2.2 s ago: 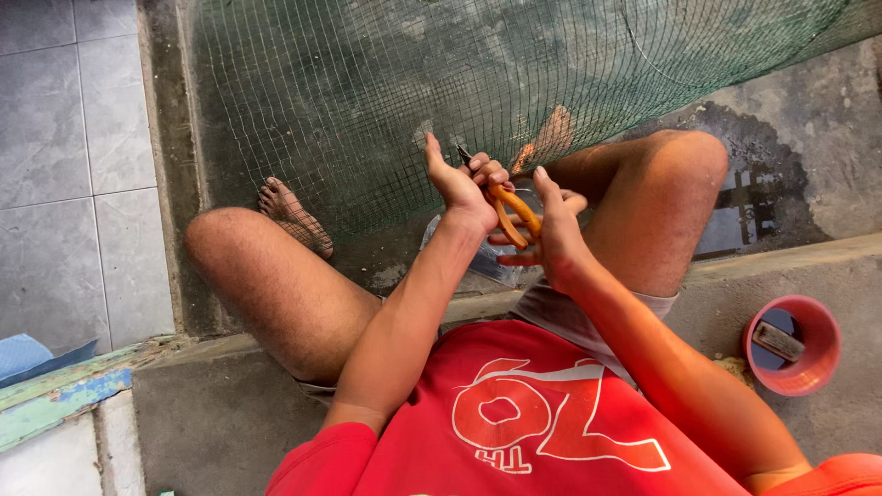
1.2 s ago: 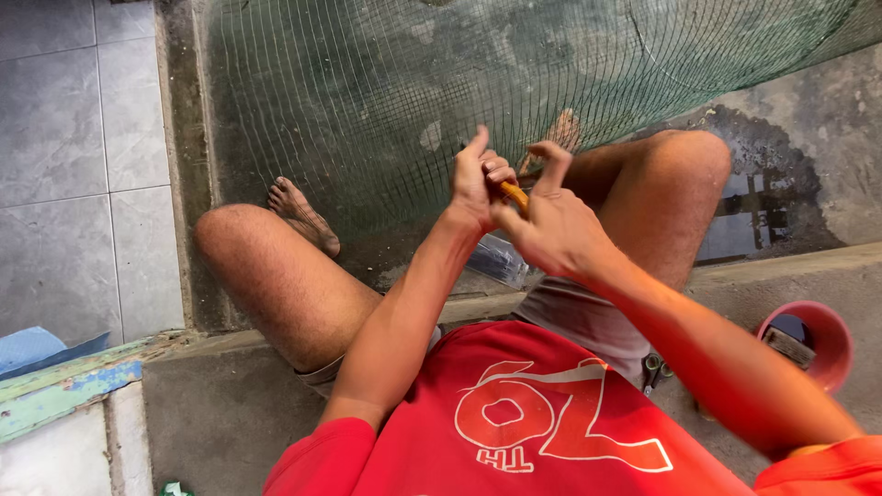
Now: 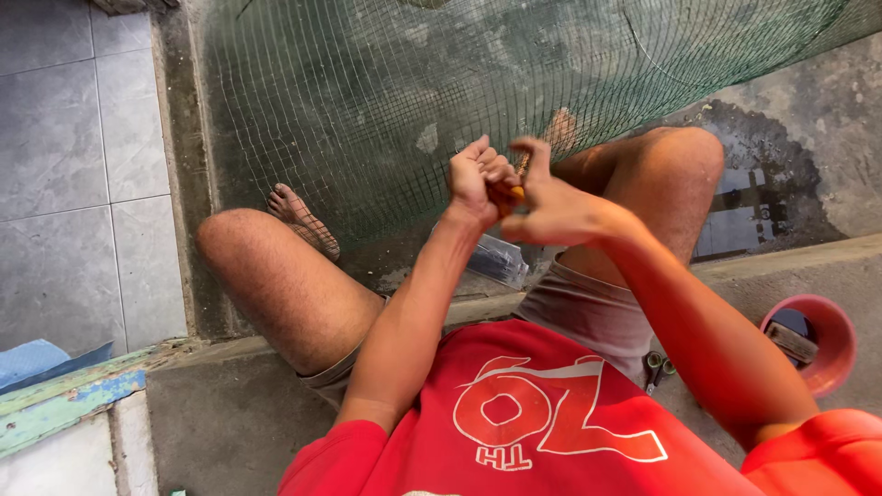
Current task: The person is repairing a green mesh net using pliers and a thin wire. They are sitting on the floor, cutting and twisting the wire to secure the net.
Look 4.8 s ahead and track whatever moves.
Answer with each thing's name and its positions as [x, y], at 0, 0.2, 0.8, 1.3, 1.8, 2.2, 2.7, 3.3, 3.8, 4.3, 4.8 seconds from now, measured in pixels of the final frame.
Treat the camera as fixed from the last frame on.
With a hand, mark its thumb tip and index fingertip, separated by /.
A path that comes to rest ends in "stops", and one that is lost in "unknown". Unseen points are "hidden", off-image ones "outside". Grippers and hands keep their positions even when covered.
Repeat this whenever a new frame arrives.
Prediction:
orange-handled pliers: [507, 192] [503, 201] [507, 195] [500, 196] [493, 196] [494, 200] [474, 202] [514, 214] [457, 197] [452, 199] [446, 201]
short thin wire: hidden hidden hidden hidden hidden hidden [453, 156] [441, 145] stops
left hand: [481, 137]/[473, 165] [485, 139]/[473, 169] [491, 131]/[490, 163] [474, 134]/[500, 145] [475, 123]/[483, 151] [474, 130]/[480, 153] [433, 142]/[466, 156] [437, 152]/[435, 155] [434, 143]/[432, 147] stops
right hand: [502, 215]/[522, 145] [524, 161]/[514, 195] [508, 187]/[536, 163] [504, 170]/[508, 195] [487, 219]/[522, 176] [480, 202]/[494, 215] [487, 214]/[495, 197] [531, 212]/[507, 223] [474, 195]/[449, 212] [465, 197]/[447, 217] [455, 202]/[431, 214]

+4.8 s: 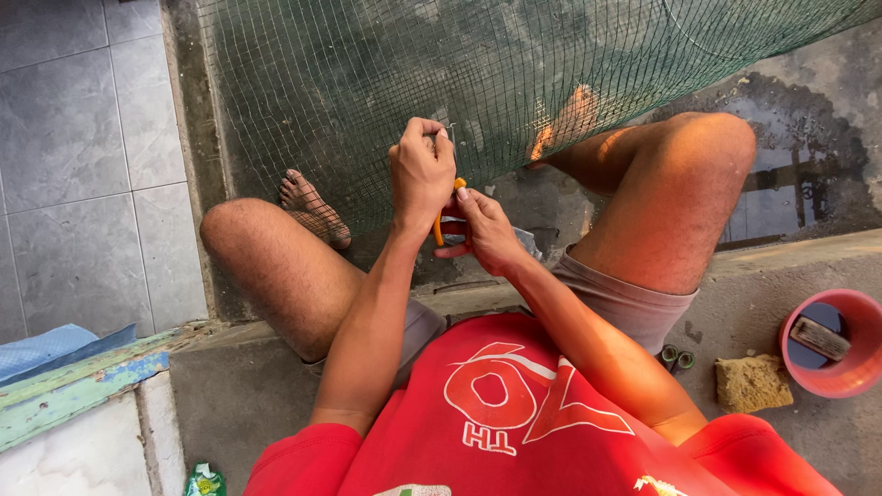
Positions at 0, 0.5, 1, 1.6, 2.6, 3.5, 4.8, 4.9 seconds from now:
orange-handled pliers: [456, 187] [459, 184] [465, 179] [461, 180] [520, 142] [491, 185] [479, 189] [476, 189]
short thin wire: [449, 128] [451, 126] [451, 128] [455, 132] [463, 145] stops
left hand: [441, 129]/[440, 132] [443, 129]/[442, 136] [448, 132]/[447, 137] [448, 136]/[448, 140] [463, 155]/[459, 156] [458, 144]/[453, 154] stops
right hand: [466, 189]/[442, 200] [470, 182]/[449, 197] [488, 161]/[454, 200] [478, 173]/[445, 192] [534, 168]/[544, 151] [491, 184]/[476, 208] [477, 189]/[460, 210] [476, 190]/[459, 211]

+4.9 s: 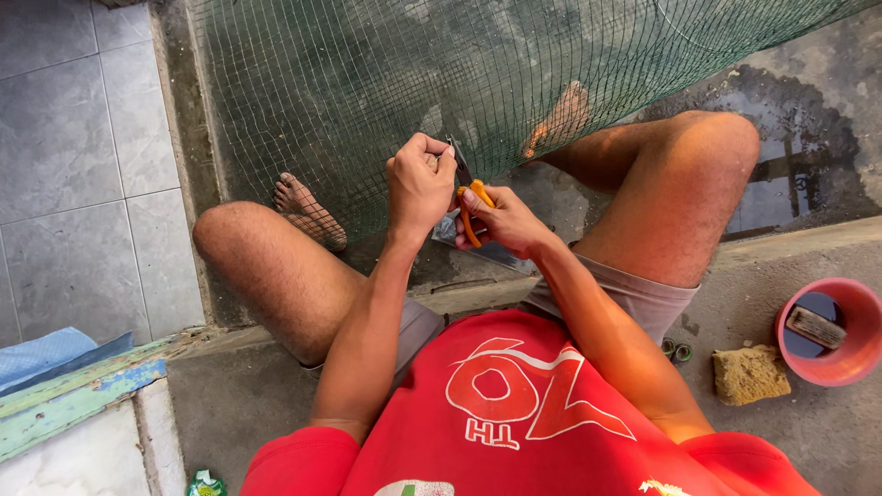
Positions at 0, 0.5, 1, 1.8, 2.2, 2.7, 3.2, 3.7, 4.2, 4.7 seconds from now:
orange-handled pliers: [469, 187] [467, 190] [480, 196] [496, 118] [548, 189] [523, 189] [496, 157] [469, 180] [460, 191] [451, 178]
short thin wire: [449, 141] [449, 142] [455, 148] [428, 127] [411, 115] hidden hidden hidden [433, 134] [428, 130]
green mesh net: [496, 69] [495, 70] [495, 72] [499, 42] [495, 52] [494, 61] [489, 66] stops
left hand: [450, 147]/[447, 156] [449, 148]/[446, 157] [454, 154]/[448, 164] [505, 123]/[493, 113] [511, 178]/[514, 160] [427, 112]/[415, 89] [427, 130]/[420, 124] [429, 135]/[423, 135] [429, 141]/[424, 134] [422, 140]/[419, 134]
right hand: [468, 189]/[452, 210] [465, 192]/[451, 209] [475, 193]/[475, 222] [462, 81]/[528, 134] [511, 176]/[515, 204] [526, 205]/[499, 187] [494, 177]/[474, 152] [464, 189]/[450, 181] [458, 198]/[448, 202] [451, 185]/[442, 194]

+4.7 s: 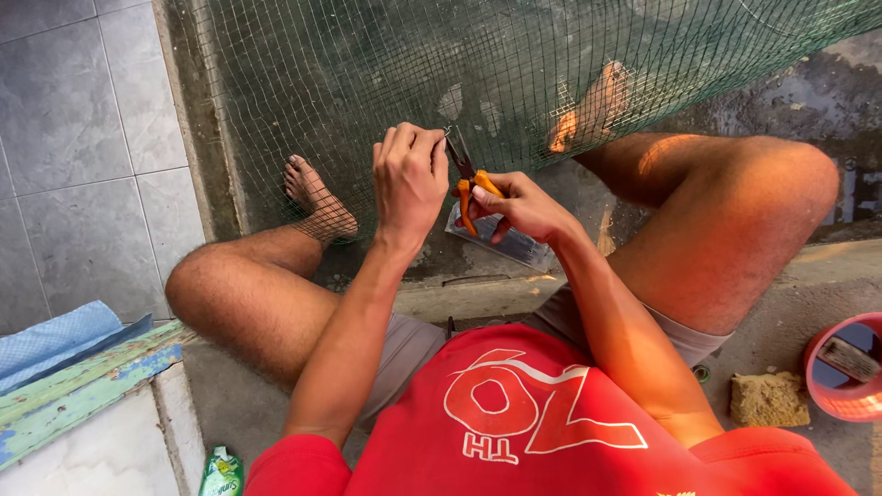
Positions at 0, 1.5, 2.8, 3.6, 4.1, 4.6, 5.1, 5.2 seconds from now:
orange-handled pliers: [471, 180] [501, 166] [472, 158] [472, 168] [470, 169] [471, 168] [503, 204] [542, 180]
short thin wire: [449, 131] [448, 136] [458, 160] [460, 164] [458, 169] [464, 172] [450, 139] [454, 136]
green mesh net: [524, 69] [504, 68] [504, 67] [503, 65] [504, 62] [512, 58] [518, 57] [524, 57]
left hand: [442, 141]/[439, 134] [452, 149]/[445, 151] [458, 163]/[447, 164] [457, 177]/[447, 178] [460, 174]/[450, 173] [458, 168]/[448, 167] [448, 143]/[435, 149] [451, 139]/[439, 145]
right hand: [472, 189]/[461, 197] [494, 176]/[506, 190] [479, 159]/[468, 178] [502, 131]/[447, 185] [511, 145]/[445, 184] [472, 171]/[462, 207] [494, 203]/[484, 218] [533, 181]/[517, 186]

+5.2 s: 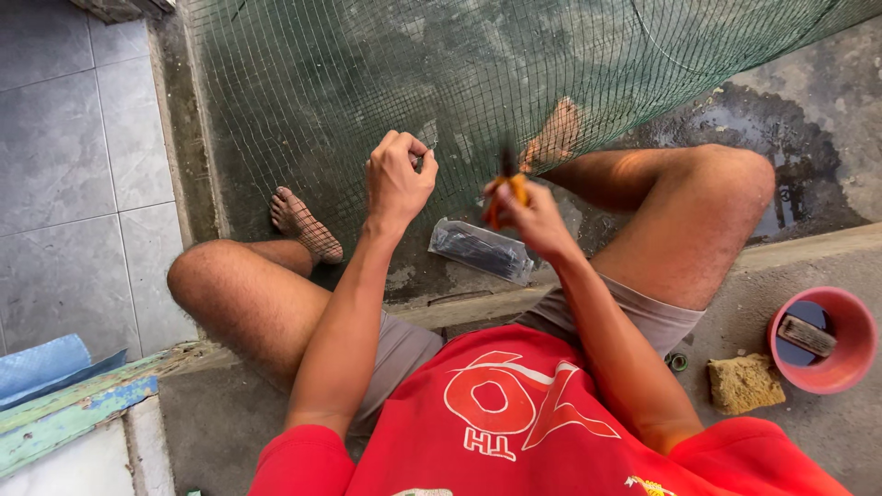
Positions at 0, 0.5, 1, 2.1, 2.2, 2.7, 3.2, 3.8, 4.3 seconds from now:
orange-handled pliers: [510, 185] [543, 140] [550, 138] [507, 169] [467, 185] [450, 248] [456, 243] stops
short thin wire: [433, 146] hidden hidden [352, 200] [346, 198] [373, 172] [352, 188] [345, 179] [342, 182]
green mesh net: [487, 80] [500, 79] [504, 82] [477, 100] [466, 106] [463, 86] [470, 71] [454, 91] [441, 92]
left hand: [430, 151]/[420, 156] [453, 149]/[449, 153] [455, 153]/[452, 160] [305, 167]/[308, 170] [295, 173]/[298, 175] [376, 179]/[383, 183] [330, 169]/[332, 170] [300, 173]/[298, 180] [304, 173]/[301, 180]
right hand: [502, 186]/[490, 193] [536, 140]/[528, 139] [542, 136]/[529, 138] [494, 168]/[503, 161] [456, 195]/[471, 183] [448, 258]/[455, 238] [381, 207]/[379, 191] [378, 182]/[374, 176] [375, 181]/[371, 176]

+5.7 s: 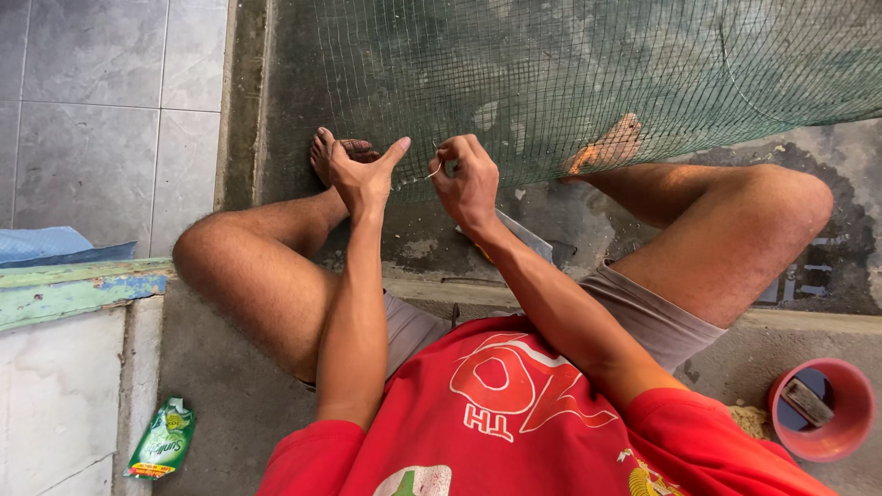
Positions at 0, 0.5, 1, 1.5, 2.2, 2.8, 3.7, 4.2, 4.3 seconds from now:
short thin wire: [425, 175] [399, 120] [419, 129] [434, 145] [453, 187] [452, 193] [435, 166] [428, 169] [433, 153]
left hand: [409, 140]/[320, 129] [414, 149]/[322, 127] [421, 143]/[334, 130] [426, 153]/[406, 131] [458, 187]/[455, 182] [456, 177]/[456, 179] [445, 168]/[447, 166] [434, 171]/[434, 165] [411, 166]/[396, 156]
right hand: [437, 155]/[445, 151] [450, 131]/[439, 132] [431, 125]/[435, 122] [454, 195]/[450, 194] [481, 235]/[474, 221] [484, 241]/[480, 228] [460, 199]/[471, 180] [441, 179]/[448, 183] [440, 171]/[450, 178]

